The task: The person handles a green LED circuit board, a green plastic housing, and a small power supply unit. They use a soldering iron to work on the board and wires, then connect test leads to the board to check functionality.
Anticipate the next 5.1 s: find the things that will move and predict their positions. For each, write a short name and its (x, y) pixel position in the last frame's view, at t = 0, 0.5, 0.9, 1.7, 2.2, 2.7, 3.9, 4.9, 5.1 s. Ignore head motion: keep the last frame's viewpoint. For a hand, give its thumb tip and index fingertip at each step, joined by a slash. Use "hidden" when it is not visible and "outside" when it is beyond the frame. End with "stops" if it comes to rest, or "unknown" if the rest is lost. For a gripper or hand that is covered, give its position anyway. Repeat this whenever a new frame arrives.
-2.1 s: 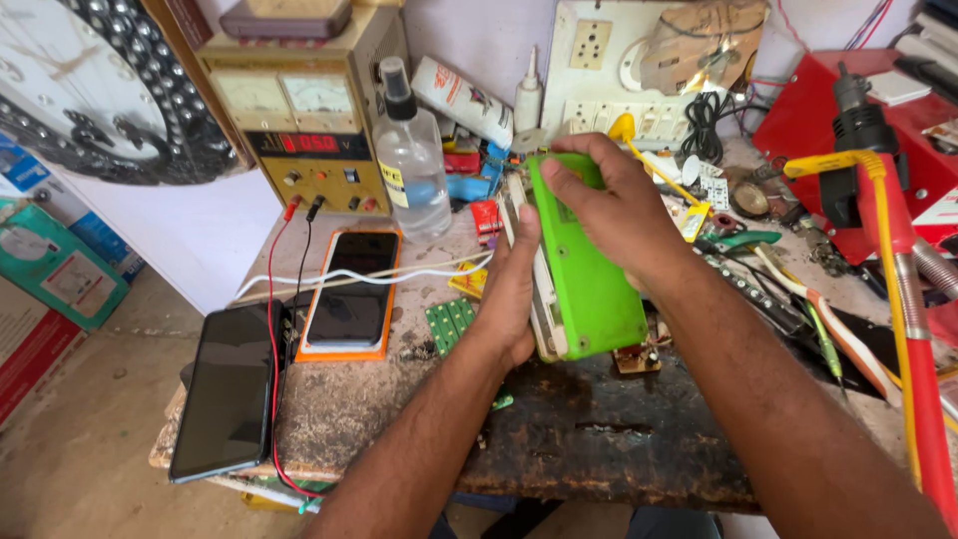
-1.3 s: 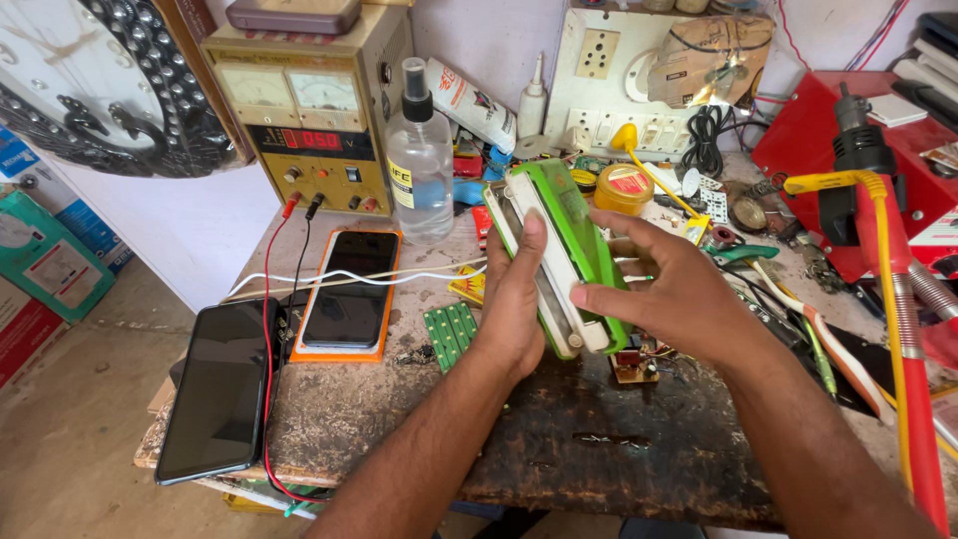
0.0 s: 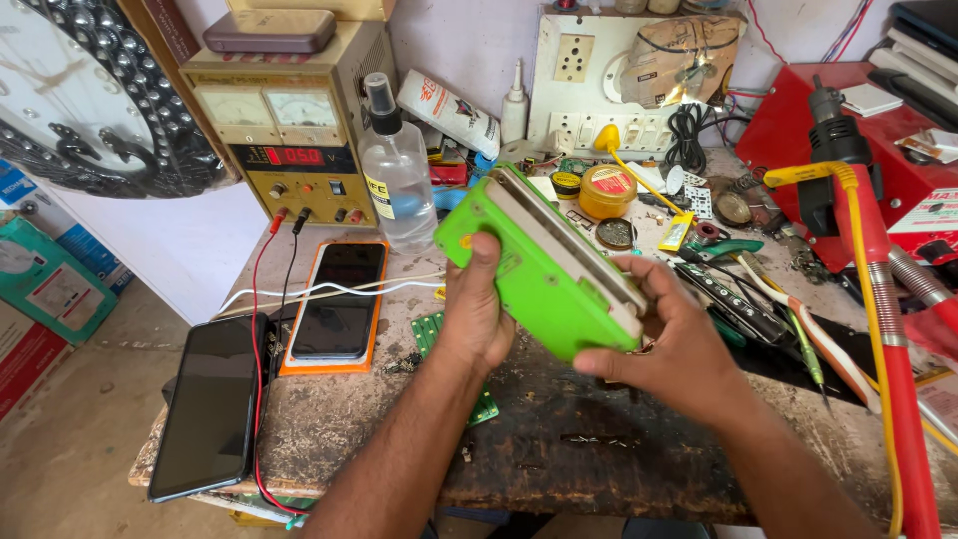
green and white plastic housing: (542, 269) (885, 291) outside hidden hidden hidden hidden hidden hidden
small power supply circuit board with wires: (618, 366) (618, 366) (618, 366) (612, 360) (555, 306) (568, 342) (521, 322) stops
green LED circuit board: (452, 367) (452, 367) (452, 367) (452, 367) (452, 367) (452, 367) (542, 365) (613, 341) (613, 341)
black power adapter box with white lettering: hidden (645, 307) (645, 307) (645, 307) (645, 307) (640, 305) (704, 277) stops
beige cloth: hidden (672, 339) (672, 339) (672, 339) (672, 339) (652, 342) (684, 331) stops
left hand: (479, 243)/(502, 211) (475, 227)/(516, 211) (532, 238)/(552, 234) (549, 283)/(547, 262) (561, 337)/(568, 302) (567, 376)/(578, 332) (533, 254)/(532, 242) (491, 212)/(495, 215) (526, 269)/(519, 259)
right hand: (581, 357)/(605, 266) (854, 400)/outside (936, 471)/outside (615, 383)/(621, 323) (657, 314)/(675, 276) (652, 324)/(641, 275) (565, 386)/(576, 363) (466, 398)/(474, 373) (557, 268)/(564, 258)

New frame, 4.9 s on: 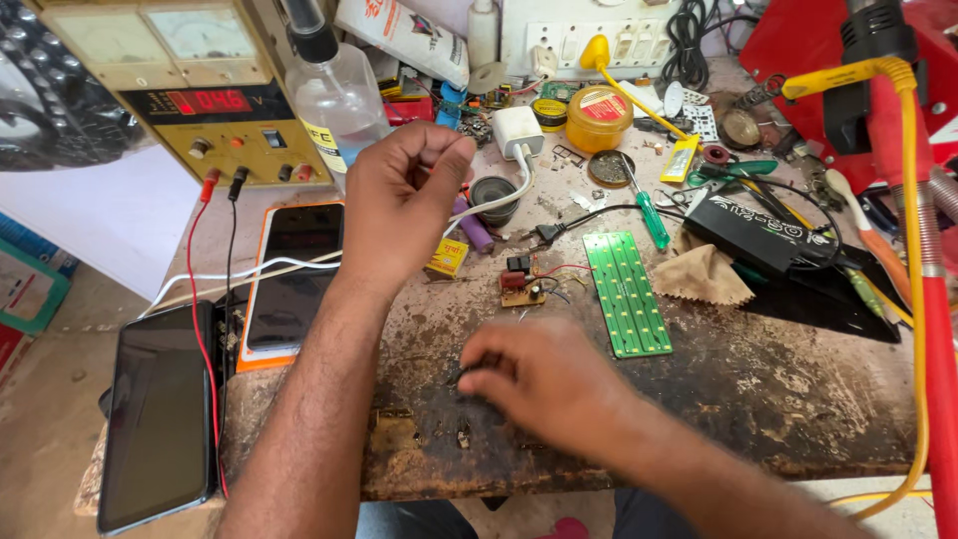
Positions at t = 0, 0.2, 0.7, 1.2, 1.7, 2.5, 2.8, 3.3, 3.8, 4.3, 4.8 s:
small power supply circuit board with wires: (521, 283) (521, 283) (517, 276) (529, 253) (559, 217) (540, 204) (565, 205) (547, 184) (590, 211) (582, 207) (582, 188)
left hand: (474, 153)/(479, 156) (521, 220)/(511, 209) (534, 303)/(527, 269) (546, 297)/(538, 241) (583, 256)/(568, 170) (560, 224)/(543, 154) (582, 234)/(568, 154) (592, 222)/(545, 130) (598, 248)/(593, 146) (617, 254)/(591, 161) (583, 254)/(542, 145)
right hand: (464, 377)/(471, 347) (556, 215)/(562, 201) (606, 296)/(623, 273) (573, 255)/(567, 243) (612, 240)/(629, 182) (574, 247)/(593, 232) (615, 208)/(631, 201) (641, 206)/(633, 197) (626, 221)/(617, 201) (660, 177)/(632, 174) (605, 220)/(593, 184)

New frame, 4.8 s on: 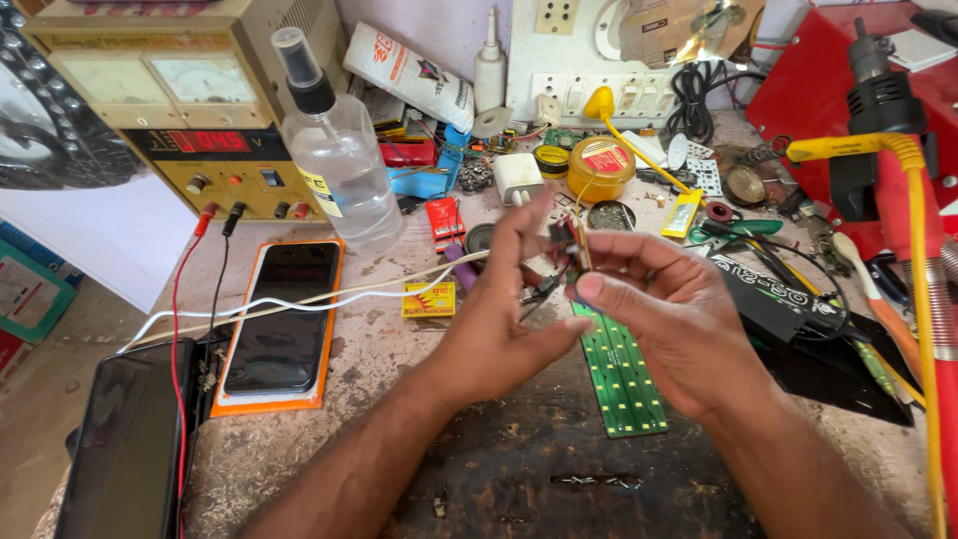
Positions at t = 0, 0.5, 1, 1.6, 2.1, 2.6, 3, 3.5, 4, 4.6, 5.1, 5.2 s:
small power supply circuit board with wires: (573, 252) (576, 246) (567, 268) (538, 266) (533, 264) (526, 267) (527, 266) (544, 259) stops
yellow soldering iron: (819, 148) (819, 148) (819, 148) (829, 149) (849, 159) (753, 198) (747, 191) (860, 285) (812, 301) (813, 298) (804, 298) (804, 298)
left hand: (572, 319)/(532, 206) (561, 281)/(567, 265) (544, 288)/(548, 284) (517, 278)/(515, 248) (520, 276)/(529, 233) (528, 281)/(537, 234) (528, 275)/(538, 226) (526, 282)/(552, 213) (532, 285)/(560, 216) (530, 284)/(547, 202) stops
right hand: (597, 284)/(586, 244) (578, 298)/(592, 240) (562, 308)/(579, 256) (799, 160)/(851, 148) (827, 147)/(817, 162) (740, 181)/(738, 195) (737, 173)/(733, 195) (937, 280)/(858, 299) (895, 297)/(819, 318) (887, 301)/(817, 316) (874, 286)/(813, 305) (872, 287)/(817, 296)

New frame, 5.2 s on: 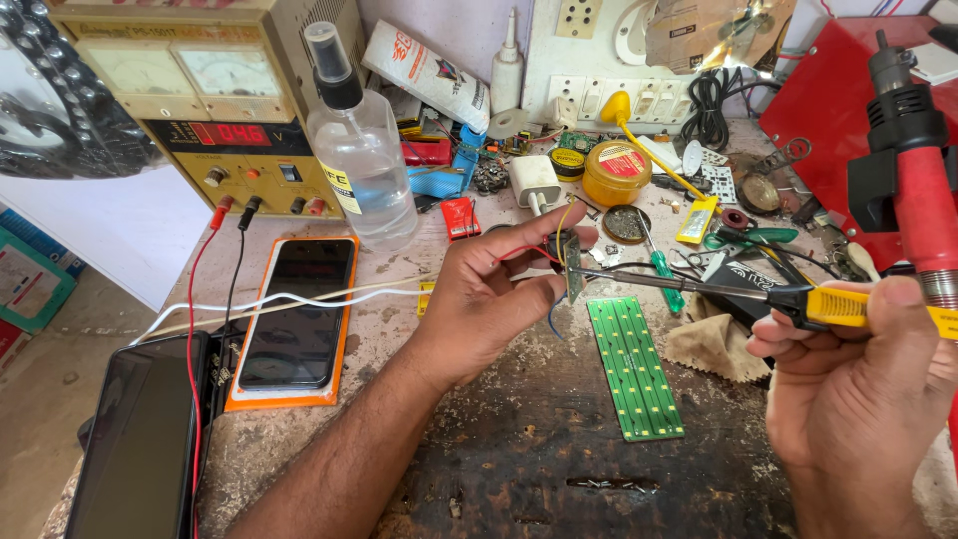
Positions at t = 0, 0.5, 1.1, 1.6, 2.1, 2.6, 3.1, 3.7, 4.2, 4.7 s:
small power supply circuit board with wires: (572, 268) (571, 261) (560, 256) (558, 268) (629, 317) (662, 323) (673, 316) (657, 319) (653, 316) (553, 254)
yellow soldering iron: (831, 307) (812, 312) (807, 312) (862, 293) (677, 292) (734, 282) (741, 276) (696, 285) (708, 282) (810, 274)
left hand: (553, 289)/(575, 210) (564, 284)/(572, 199) (555, 280)/(559, 201) (540, 267)/(557, 217) (593, 310)/(603, 289) (623, 323)/(633, 321) (592, 289)/(612, 313) (633, 354)/(628, 337) (617, 327)/(631, 323) (540, 259)/(542, 260)
right hand: (901, 297)/(843, 305) (879, 293)/(825, 312) (856, 295)/(828, 315) (947, 317)/(874, 305) (606, 368)/(662, 292) (643, 369)/(730, 300) (645, 366)/(721, 307) (626, 359)/(686, 310) (627, 359)/(694, 294) (793, 279)/(808, 245)

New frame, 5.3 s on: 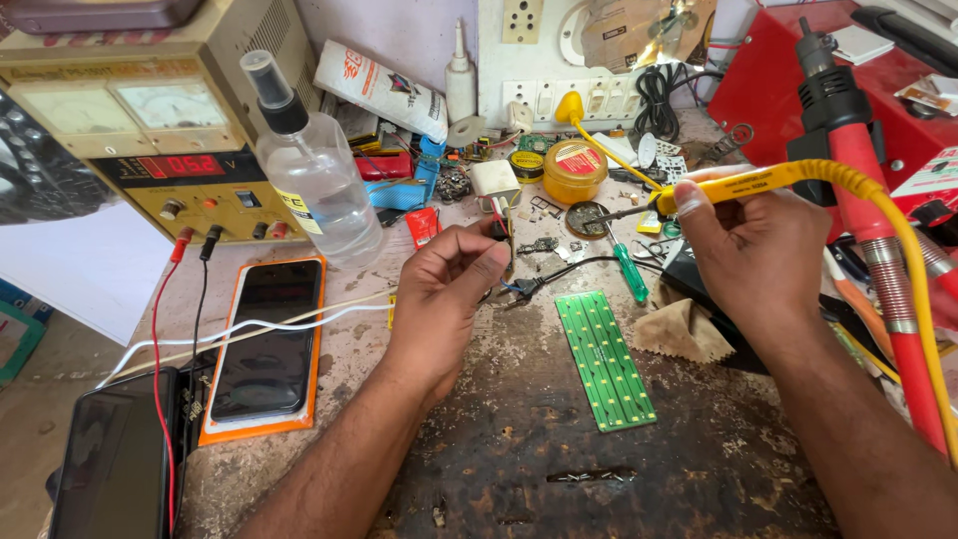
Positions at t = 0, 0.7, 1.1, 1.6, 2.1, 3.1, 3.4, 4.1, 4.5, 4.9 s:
small power supply circuit board with wires: (500, 240) (497, 232) (496, 227) (515, 240) (494, 229) (476, 229) (475, 229) (486, 234) (488, 244) (568, 313)
yellow soldering iron: (704, 193) (732, 187) (778, 185) (767, 246) (764, 265) (719, 288) (714, 292) (715, 286) (756, 271) (632, 273)
left hand: (503, 256)/(501, 256) (503, 252)/(499, 245) (494, 243)/(500, 236) (488, 239)/(498, 238) (481, 238)/(485, 240) (471, 234)/(473, 234) (469, 234)/(468, 234) (465, 230)/(472, 233) (465, 233)/(472, 236) (539, 283)/(543, 286)
right hand: (687, 186)/(691, 182) (716, 177)/(721, 190) (783, 176)/(767, 194) (822, 232)/(793, 254) (824, 262)/(809, 272) (758, 276)/(762, 319) (746, 281)/(755, 314) (760, 274)/(758, 302) (810, 272)/(793, 285) (581, 354)/(613, 297)

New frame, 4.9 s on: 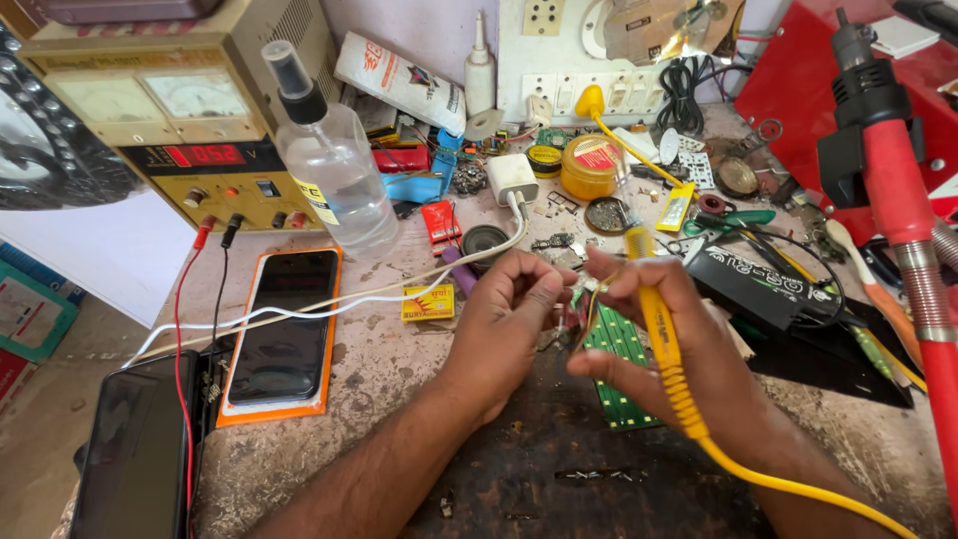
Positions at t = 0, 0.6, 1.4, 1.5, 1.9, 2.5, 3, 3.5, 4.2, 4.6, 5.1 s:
small power supply circuit board with wires: (581, 310) (665, 278) (595, 319) (585, 327) stops
yellow soldering iron: (645, 269) (722, 244) (666, 273) (776, 249) (891, 98) (906, 65) (808, 152) stops
short thin wire piece: hidden (553, 279) (511, 278) (483, 256) (524, 266) (522, 259) (558, 273) (573, 278) (591, 298) (592, 294) (574, 286)
left hand: (552, 279)/(556, 282) (537, 281)/(543, 283) (506, 281)/(499, 265) (495, 262)/(487, 250) (529, 278)/(515, 263) (525, 271)/(512, 255) (548, 285)/(531, 253) (557, 286)/(556, 251) (567, 305)/(574, 288) (569, 303)/(571, 282) (555, 284)/(547, 282)
right hand: (592, 352)/(627, 295) (638, 320)/(688, 259) (627, 322)/(647, 263) (717, 257)/(734, 217) (856, 90)/(877, 123) (883, 64)/(891, 86) (615, 305)/(618, 252) (599, 289)/(588, 286) (610, 305)/(607, 281) (609, 290)/(617, 279) (591, 298)/(598, 289)

